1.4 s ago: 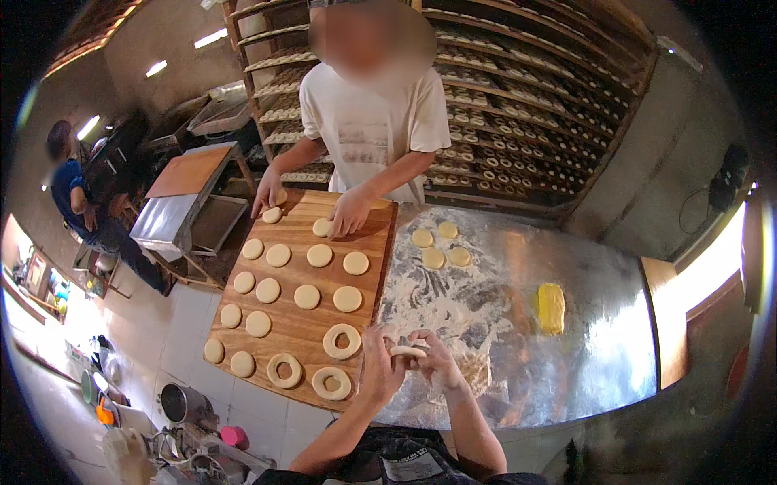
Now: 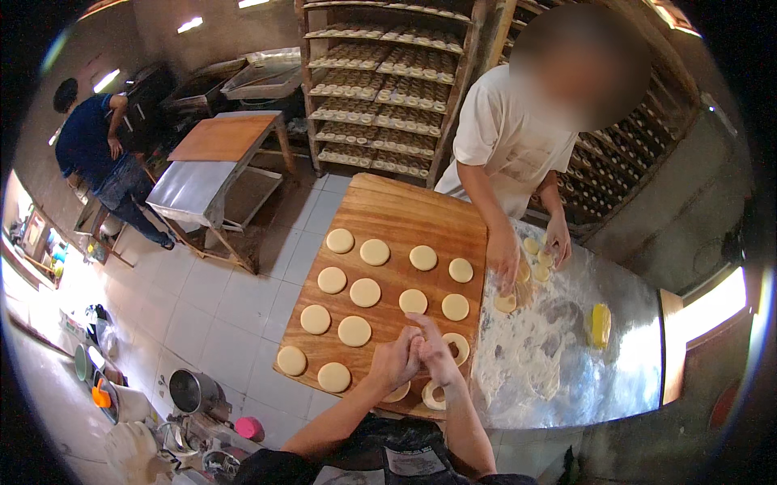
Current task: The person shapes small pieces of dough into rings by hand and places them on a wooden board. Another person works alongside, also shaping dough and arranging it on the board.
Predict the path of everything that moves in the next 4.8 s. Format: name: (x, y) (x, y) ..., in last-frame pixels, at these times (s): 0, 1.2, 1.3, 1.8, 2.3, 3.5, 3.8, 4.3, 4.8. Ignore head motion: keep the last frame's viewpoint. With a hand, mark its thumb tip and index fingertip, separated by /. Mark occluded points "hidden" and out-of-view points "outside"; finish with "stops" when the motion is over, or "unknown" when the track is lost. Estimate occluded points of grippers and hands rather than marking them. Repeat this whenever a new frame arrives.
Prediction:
round dough piece: (334, 377) (337, 375) (339, 376) (388, 382) (504, 368) (511, 364) (498, 365) (427, 356) (384, 358)
round dough piece: (354, 331) (354, 331) (349, 333) (473, 356) (526, 364) hidden hidden (503, 369) (503, 369)
left hand: (420, 339)/(417, 334) (345, 368)/(330, 349) (341, 379)/(327, 363) (403, 380)/(397, 369) (490, 371)/(498, 355) (503, 361)/(508, 344) (497, 356)/(494, 340) (410, 343)/(409, 341) (367, 348)/(362, 343)
right hand: (435, 336)/(425, 316) (368, 332)/(374, 314) (353, 338)/(353, 323) (470, 360)/(475, 342) (517, 370)/(528, 359) (517, 365)/(514, 340) (517, 351)/(502, 335) (432, 351)/(405, 328) (386, 354)/(370, 323)

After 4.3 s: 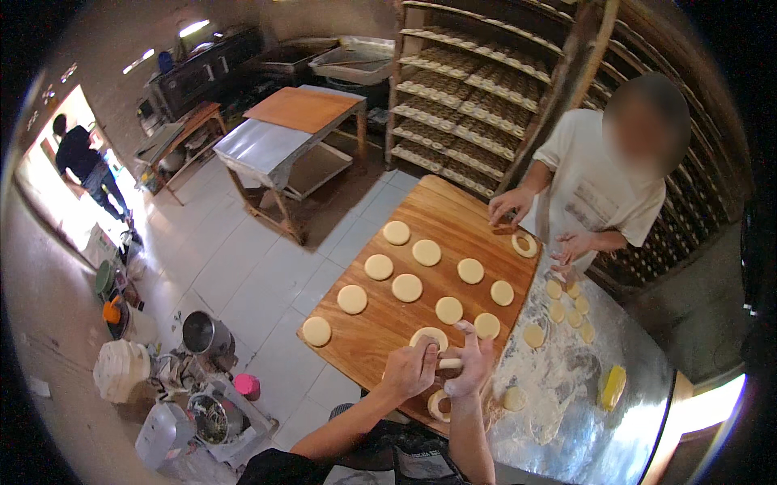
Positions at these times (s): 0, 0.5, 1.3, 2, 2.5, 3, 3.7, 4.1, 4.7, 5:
round dough piece: (448, 363) (407, 352) (363, 355) stops
round dough piece: (514, 399) (514, 399) (514, 399) (528, 402) (531, 409) (534, 409) (467, 364) (406, 323) (388, 324) (385, 322)
left hand: (435, 347)/(435, 345) (394, 339)/(390, 333) (358, 359)/(339, 326) (512, 409)/(503, 397) (510, 407)/(517, 390) (517, 392)/(515, 376) (450, 346)/(446, 339) (413, 319)/(409, 313) (384, 323)/(379, 289) (369, 324)/(357, 297)
right hand: (454, 358)/(435, 331) (411, 349)/(404, 316) (378, 361)/(398, 324) (516, 407)/(530, 392) (515, 404)/(535, 382) (546, 392)/(523, 375) (491, 363)/(453, 347) (424, 314)/(409, 298) (395, 323)/(413, 288) (389, 314)/(405, 287)

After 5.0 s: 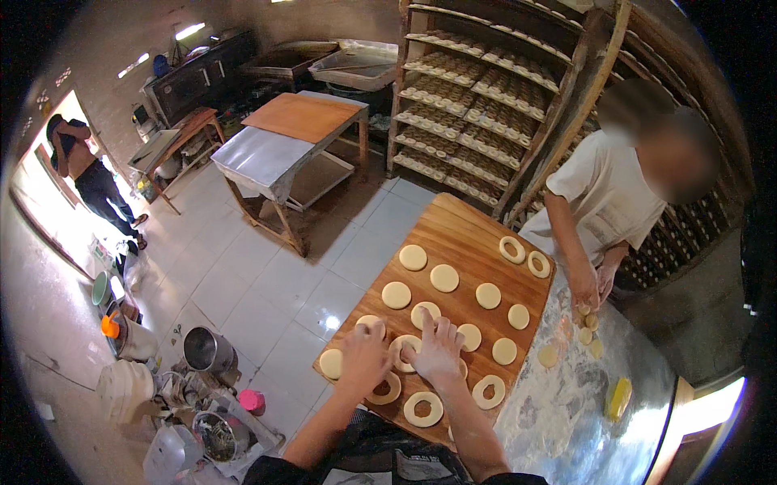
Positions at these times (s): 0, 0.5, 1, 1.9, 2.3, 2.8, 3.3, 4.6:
round dough piece: (331, 364) (339, 357) (543, 414) (571, 425) (549, 410) (478, 397) (399, 368) (343, 358)
round dough piece: (369, 326) (352, 345) (547, 433) (552, 424) stops
left hand: (386, 352)/(373, 326) (335, 376)/(327, 364) (529, 417)/(537, 408) (560, 433)/(557, 424) (533, 400)/(543, 388) (474, 390)/(470, 382) (399, 367)/(395, 353) (336, 359)/(318, 339)
right hand: (407, 342)/(423, 314) (354, 347)/(355, 328) (545, 434)/(551, 426) (559, 434)/(574, 416) (543, 415)/(547, 393) (492, 391)/(486, 363) (401, 366)/(395, 346) (351, 360)/(358, 324)

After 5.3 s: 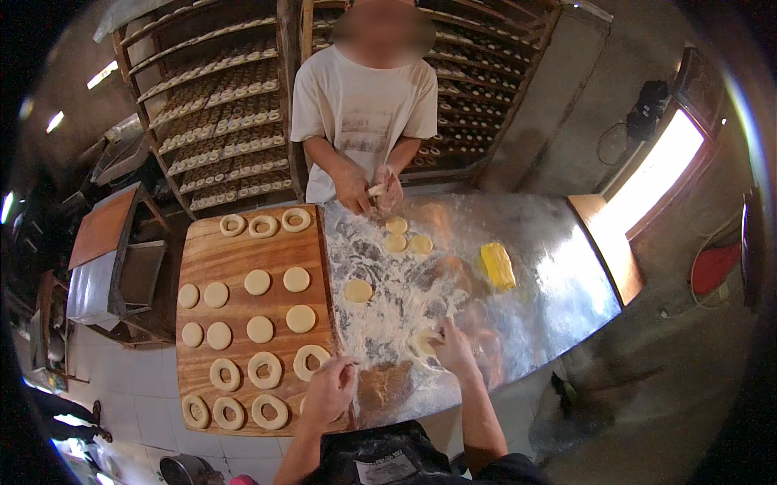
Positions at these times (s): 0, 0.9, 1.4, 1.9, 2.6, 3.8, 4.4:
round dough piece: (426, 343) (430, 350) (391, 356) (306, 364) (199, 364) (186, 373) (186, 373)
round dough piece: (301, 319) (301, 319) (301, 319) (301, 319) (301, 319) (301, 321) (443, 337)
left hand: (351, 369)/(354, 362) (429, 361)/(422, 348) (390, 353)/(382, 335) (286, 358)/(285, 355) (182, 360)/(183, 358) (264, 334)/(256, 325) (389, 328)/(382, 323)
right hand: (434, 343)/(439, 329) (434, 346)/(446, 312) (407, 338)/(391, 325) (300, 348)/(283, 333) (187, 345)/(174, 338) (304, 323)/(308, 312) (436, 338)/(440, 318)

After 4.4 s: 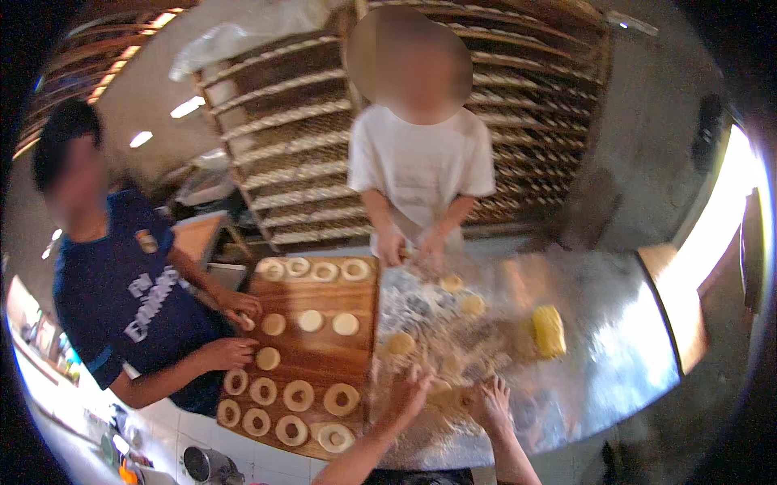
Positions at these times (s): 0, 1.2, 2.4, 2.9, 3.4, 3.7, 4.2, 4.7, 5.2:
round dough piece: hidden hidden (364, 392) (346, 348) (356, 361) stops
round dough piece: (476, 398) hidden hidden hidden hidden hidden (446, 393) (439, 405) (416, 400)
left hand: (428, 381)/(424, 376) (446, 382)/(447, 378) (363, 373)/(362, 371) (352, 324)/(356, 325) (355, 364)/(348, 338) (351, 359)/(345, 338) (438, 400)/(431, 395) (432, 402)/(425, 382) (417, 395)/(413, 389)
right hand: (472, 397)/(480, 379) (411, 354)/(411, 347) (384, 368)/(379, 358) (360, 325)/(355, 322) (370, 361)/(382, 332) (401, 377)/(421, 354) (448, 401)/(457, 384) (450, 396)/(444, 377) (434, 384)/(422, 375)

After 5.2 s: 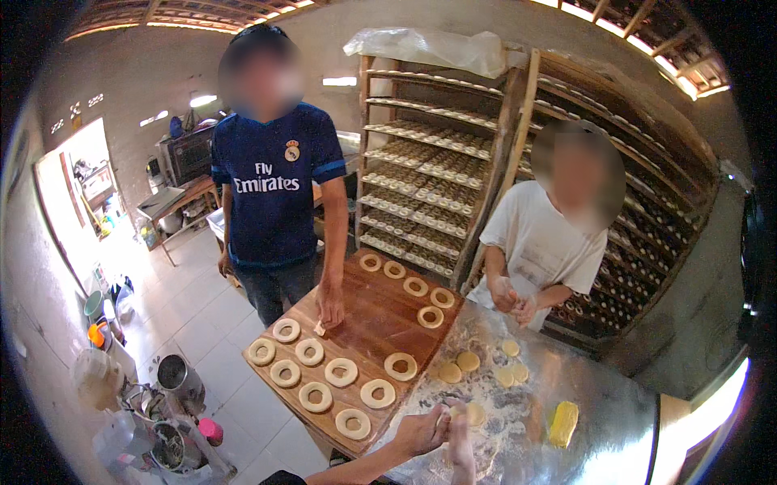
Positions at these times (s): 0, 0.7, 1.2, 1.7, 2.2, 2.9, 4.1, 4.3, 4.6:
round dough piece: (447, 418) (386, 374) (376, 336) (371, 345) stops
round dough piece: (474, 415) (474, 415) (474, 415) (474, 415) (465, 414) (498, 457) (500, 445) (495, 445) (479, 437)
left hand: (445, 416)/(443, 411) (394, 375)/(392, 370) (386, 327)/(383, 319) (360, 353)/(364, 330) (365, 342)/(361, 323) (465, 432)/(464, 420) (477, 450)/(476, 446) (474, 457)/(471, 449) (458, 442)/(463, 426)
right hand: (461, 415)/(453, 404) (410, 367)/(405, 363) (391, 332)/(405, 327) (378, 357)/(398, 340) (469, 420)/(477, 410) (490, 460)/(503, 447) (484, 456)/(496, 434) (479, 456)/(493, 432) (459, 440)/(475, 415)

